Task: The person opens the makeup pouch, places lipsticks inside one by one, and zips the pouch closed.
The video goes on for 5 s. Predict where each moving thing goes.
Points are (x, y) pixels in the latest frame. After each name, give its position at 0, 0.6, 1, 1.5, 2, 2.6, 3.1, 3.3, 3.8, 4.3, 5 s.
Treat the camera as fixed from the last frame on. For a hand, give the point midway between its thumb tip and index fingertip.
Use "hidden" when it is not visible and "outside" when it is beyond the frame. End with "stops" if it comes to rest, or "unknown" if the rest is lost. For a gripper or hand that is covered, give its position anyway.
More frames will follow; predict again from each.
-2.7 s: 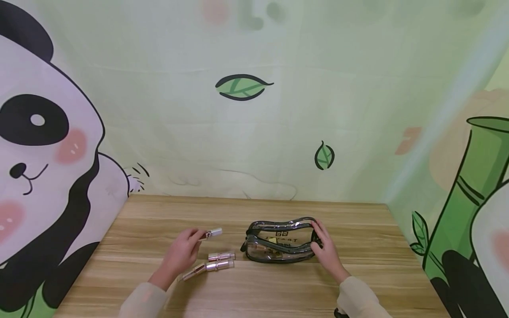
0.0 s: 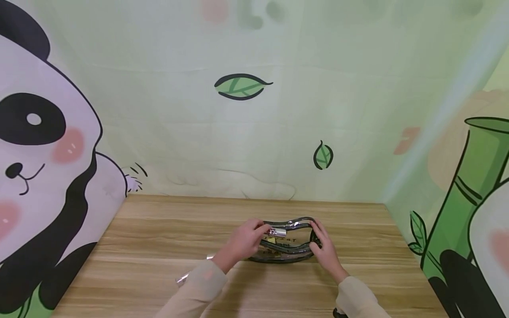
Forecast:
silver lipstick tube: (276, 232) (282, 235) (285, 236) (285, 238) hidden hidden hidden hidden hidden hidden hidden
left hand: (263, 225) (269, 227) (273, 226) (272, 228) (272, 231) (272, 231) (272, 230) (272, 229) (270, 229) (260, 229) (237, 229)

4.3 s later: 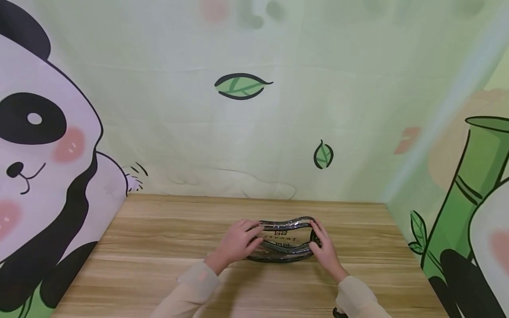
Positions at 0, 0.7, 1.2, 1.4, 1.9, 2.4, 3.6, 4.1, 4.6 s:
left hand: (260, 228) (237, 228) (223, 237) (219, 241) (208, 250) (202, 258) (194, 264) (193, 264) (190, 262)

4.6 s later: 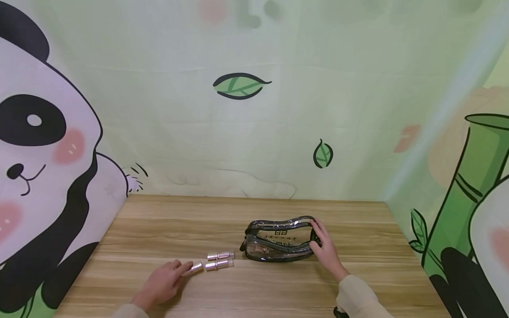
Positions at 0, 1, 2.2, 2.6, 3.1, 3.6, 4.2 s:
slim rose-gold lipstick: (191, 270) (200, 245) (223, 233) (233, 231) (245, 229) (255, 228) (269, 230)
left hand: (191, 262) (200, 240) (221, 229) (230, 226) (241, 224) (249, 224) (261, 225)

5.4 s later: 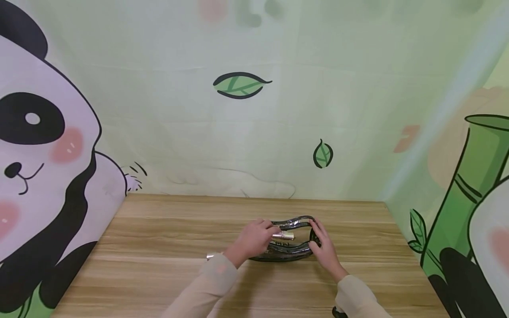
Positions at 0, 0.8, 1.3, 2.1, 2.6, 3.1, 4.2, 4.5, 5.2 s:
slim rose-gold lipstick: (281, 235) (283, 237) (283, 237) (284, 240) (285, 240) (290, 240) hidden hidden hidden
left hand: (271, 228) (273, 228) (272, 229) (273, 232) (271, 231) (270, 230) (257, 223) (248, 223) (232, 234)

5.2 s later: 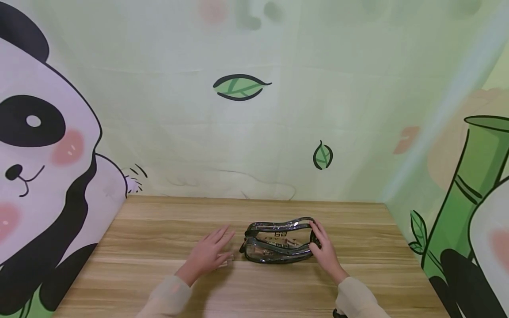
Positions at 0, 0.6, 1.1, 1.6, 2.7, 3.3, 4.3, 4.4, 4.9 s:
pink lipstick with clear cap: (220, 257) (220, 257) (220, 257) (221, 256) (221, 255) (220, 252) (220, 240) (221, 239) (225, 233)
left hand: (232, 236) (222, 244) (219, 246) (218, 248) (218, 249) (215, 244) (214, 234) (216, 232) (217, 229)

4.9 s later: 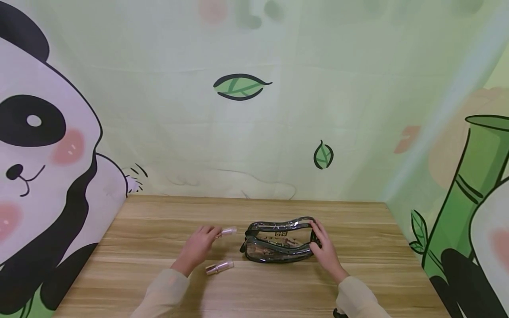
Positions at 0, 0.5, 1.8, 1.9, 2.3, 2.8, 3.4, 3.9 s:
pink lipstick with clear cap: (225, 232) (229, 228) (253, 222) (257, 224) (267, 227) (275, 232) (282, 235) (287, 239)
left hand: (217, 229) (223, 223) (244, 218) (246, 219) (255, 222) (264, 226) (270, 227) (271, 231)

